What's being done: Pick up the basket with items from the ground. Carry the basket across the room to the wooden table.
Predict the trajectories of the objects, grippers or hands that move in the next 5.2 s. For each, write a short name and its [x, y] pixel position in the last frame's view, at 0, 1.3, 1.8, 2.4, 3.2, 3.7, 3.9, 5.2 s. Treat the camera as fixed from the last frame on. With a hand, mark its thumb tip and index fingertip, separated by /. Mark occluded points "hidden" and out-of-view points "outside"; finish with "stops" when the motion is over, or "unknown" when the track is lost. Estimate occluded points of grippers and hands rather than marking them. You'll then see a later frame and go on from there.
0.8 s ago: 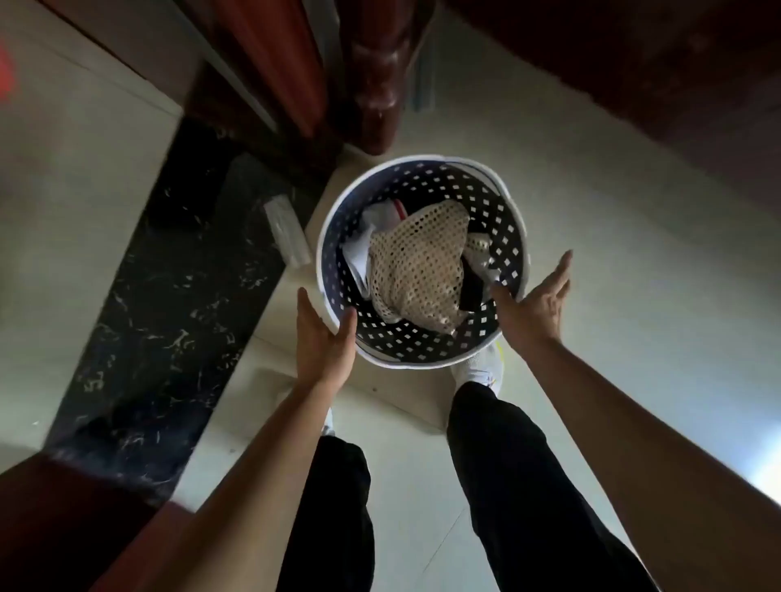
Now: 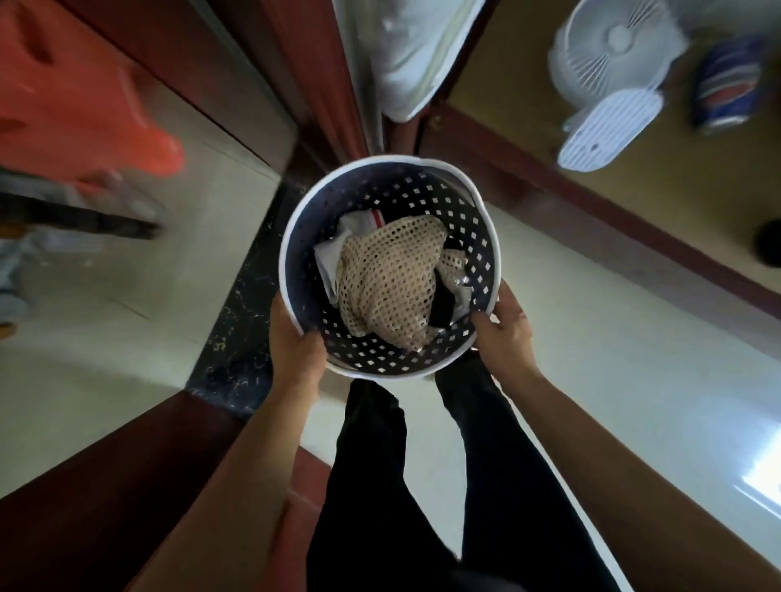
perforated laundry basket with clothes: [390, 267] hidden outside outside outside outside outside hidden
right hand: [475, 307]/[477, 275] outside unknown

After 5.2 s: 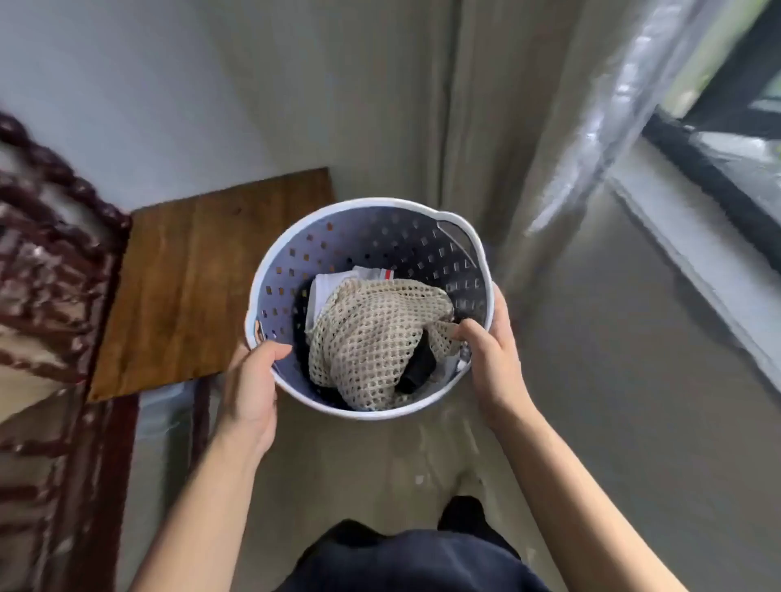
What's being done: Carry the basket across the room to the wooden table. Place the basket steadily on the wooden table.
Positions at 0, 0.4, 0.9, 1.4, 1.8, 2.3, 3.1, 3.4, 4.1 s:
perforated laundry basket with clothes: [370, 309] [185, 274] [144, 216] [169, 179] [180, 196] [174, 191] [168, 163] [167, 162] [151, 166]
left hand: [288, 348]/[291, 319] [124, 328]/[131, 305] [93, 252]/[87, 227] [126, 217]/[126, 197] [135, 223]/[139, 209] [148, 228]/[117, 217] [147, 197]/[112, 189] [146, 195]/[112, 186] [115, 196]/[88, 181]
right hand: [455, 336]/[461, 278] [261, 275]/[256, 236] [201, 226]/[217, 198] [219, 187]/[226, 160] [214, 211]/[221, 185] [201, 200]/[233, 192] [202, 176]/[220, 160] [198, 178]/[219, 159] [179, 167]/[205, 165]

